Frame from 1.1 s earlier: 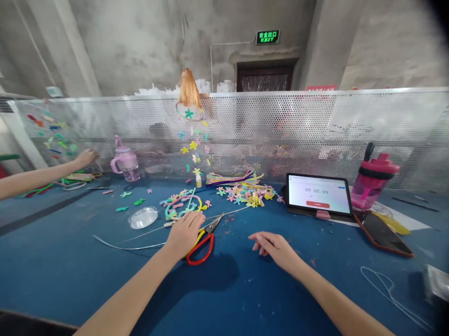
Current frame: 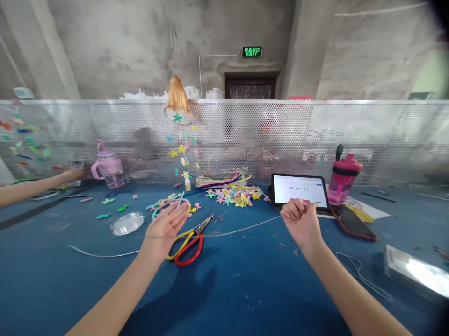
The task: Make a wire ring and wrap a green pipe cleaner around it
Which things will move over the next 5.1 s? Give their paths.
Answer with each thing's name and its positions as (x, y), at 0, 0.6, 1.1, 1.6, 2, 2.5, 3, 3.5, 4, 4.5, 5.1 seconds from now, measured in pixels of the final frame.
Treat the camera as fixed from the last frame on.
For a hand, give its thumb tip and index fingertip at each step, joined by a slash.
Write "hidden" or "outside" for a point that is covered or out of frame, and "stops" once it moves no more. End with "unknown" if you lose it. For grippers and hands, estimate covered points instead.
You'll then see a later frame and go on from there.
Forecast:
thin silver wire: (235, 231) (241, 250) (241, 227) (222, 251) (223, 272) (247, 253) (246, 242) (241, 249) (241, 239) (233, 218) (232, 209)
left hand: (180, 209)/(168, 198) (171, 247)/(179, 242) (156, 180)/(161, 193) (164, 197)/(154, 221) (209, 222)/(186, 243) (266, 236)/(237, 239) (228, 194)/(233, 202) (220, 205)/(210, 222) (215, 208)/(212, 227) (229, 263)/(222, 264) (220, 258)/(209, 252)
right hand: (317, 198)/(303, 212) (319, 203)/(309, 215) (308, 197)/(306, 218) (287, 199)/(291, 226) (255, 226)/(272, 249) (257, 231)/(273, 252) (275, 204)/(282, 228) (266, 207)/(276, 232) (266, 210)/(277, 232) (242, 248)/(256, 249) (242, 254)/(255, 249)

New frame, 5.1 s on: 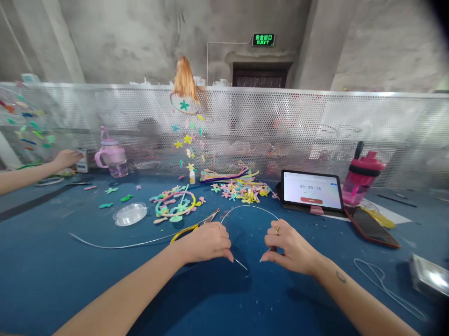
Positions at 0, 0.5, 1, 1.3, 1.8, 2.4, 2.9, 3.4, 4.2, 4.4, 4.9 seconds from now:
thin silver wire: (249, 206) (247, 205) (246, 196) (248, 197) (250, 197) (250, 199) (250, 198) (246, 206) (240, 269) (248, 270) (254, 273)
left hand: (235, 262)/(221, 254) (236, 270)/(220, 258) (243, 256)/(226, 253) (241, 244)/(222, 249) (249, 249)/(232, 252) (250, 252)/(233, 255) (251, 254)/(237, 258) (233, 220)/(235, 204) (224, 210)/(226, 225) (226, 210)/(227, 226) (224, 209)/(229, 238)
right hand: (261, 260)/(276, 255) (260, 269)/(280, 258) (261, 261)/(285, 257) (262, 254)/(286, 256) (259, 250)/(281, 257) (258, 256)/(279, 258) (261, 254)/(254, 254) (260, 268)/(257, 269) (279, 216)/(260, 228) (278, 217)/(276, 233) (281, 214)/(277, 228)

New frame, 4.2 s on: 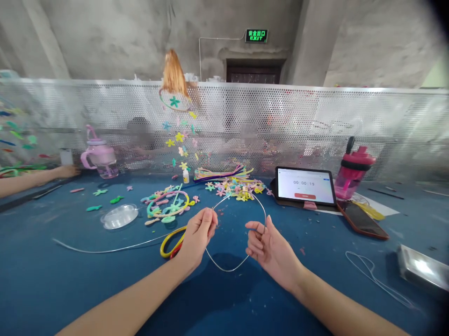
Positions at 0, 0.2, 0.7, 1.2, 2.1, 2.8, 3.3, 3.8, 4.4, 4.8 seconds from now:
thin silver wire: (228, 271) (236, 271) (242, 275) (242, 270) (238, 268) (235, 268) (258, 260) (241, 259) (239, 252) (244, 255)
left hand: (212, 209)/(215, 225) (214, 209)/(215, 227) (212, 208)/(217, 238) (242, 208)/(241, 221) (242, 233)/(236, 250) (248, 236)/(237, 252) (238, 198)/(246, 213) (228, 216)/(218, 238) (229, 211)/(219, 233) (244, 195)/(239, 222)
right hand: (269, 213)/(250, 227) (268, 215)/(266, 232) (271, 211)/(267, 226) (270, 220)/(259, 238) (263, 237)/(267, 268) (260, 240)/(256, 264) (282, 212)/(286, 232) (268, 220)/(270, 238) (269, 216)/(270, 234) (273, 219)/(275, 238)

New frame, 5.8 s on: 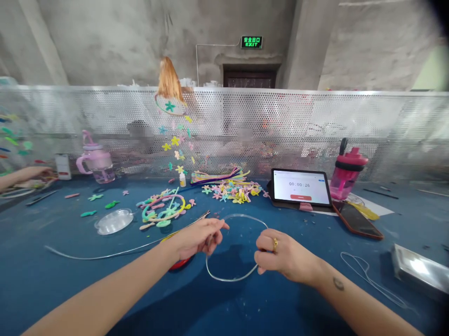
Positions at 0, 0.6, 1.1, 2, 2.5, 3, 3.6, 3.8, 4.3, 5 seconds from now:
thin silver wire: (228, 280) (227, 263) (231, 264) (231, 262) (231, 264) (231, 268) (229, 268) (229, 271) (226, 272) (238, 260)
left hand: (225, 218)/(226, 229) (213, 219)/(214, 232) (212, 218)/(207, 238) (210, 222)/(203, 241) (205, 227)/(198, 249) (200, 224)/(192, 249) (204, 226)/(196, 250) (204, 225)/(193, 248) (203, 225)/(191, 247) (208, 216)/(212, 241)
right hand: (257, 261)/(257, 273) (263, 220)/(253, 240) (263, 222)/(263, 241) (263, 224)/(264, 244) (263, 225)/(264, 246) (272, 219)/(252, 237) (264, 228)/(263, 251) (263, 232)/(269, 258) (260, 241)/(271, 266) (272, 218)/(274, 242)

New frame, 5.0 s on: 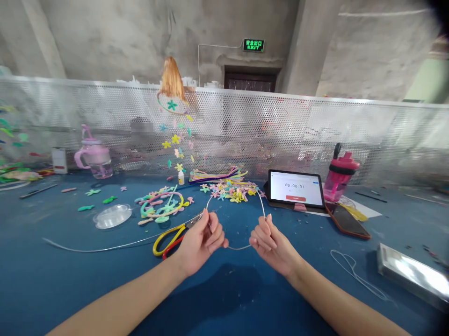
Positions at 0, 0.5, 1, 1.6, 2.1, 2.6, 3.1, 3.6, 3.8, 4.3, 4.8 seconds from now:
thin silver wire: (237, 248) (237, 242) (223, 261) (225, 258) (222, 257) (221, 257) (219, 251) (226, 265) (227, 263) (239, 247) (243, 238)
left hand: (210, 210)/(213, 231) (202, 204)/(210, 223) (206, 204)/(207, 219) (202, 217)/(200, 235) (202, 218)/(196, 237) (199, 222)/(192, 241) (193, 212)/(193, 231) (223, 205)/(223, 225) (244, 210)/(236, 225) (248, 212)/(222, 221) (252, 221)/(246, 233)
right hand: (269, 213)/(269, 234) (270, 225)/(272, 246) (248, 247)/(245, 236) (260, 221)/(249, 242) (255, 225)/(250, 242) (253, 226)/(250, 243) (256, 218)/(243, 228) (260, 221)/(265, 245) (261, 219)/(268, 242) (268, 214)/(283, 239) (261, 218)/(272, 244)

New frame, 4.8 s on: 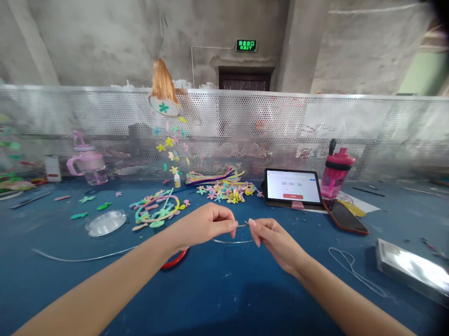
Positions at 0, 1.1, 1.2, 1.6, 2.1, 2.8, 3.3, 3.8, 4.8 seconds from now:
thin silver wire: (230, 242) (246, 236) (245, 237) (244, 238) (232, 193) (223, 198) (224, 199) (222, 198) (223, 243)
left hand: (238, 224)/(233, 237) (241, 237)/(217, 233) (241, 238)/(217, 234) (239, 248)/(217, 244) (233, 265)/(220, 270) (220, 280)/(226, 275) (221, 281)/(224, 277) (212, 273)/(200, 275) (211, 243)/(194, 261)
right hand: (249, 220)/(261, 246) (247, 233)/(277, 244) (247, 234)/(277, 245) (243, 243)/(273, 253) (243, 262)/(247, 269) (237, 274)/(235, 278) (236, 277)/(235, 279) (239, 270)/(238, 271) (234, 242)/(239, 256)

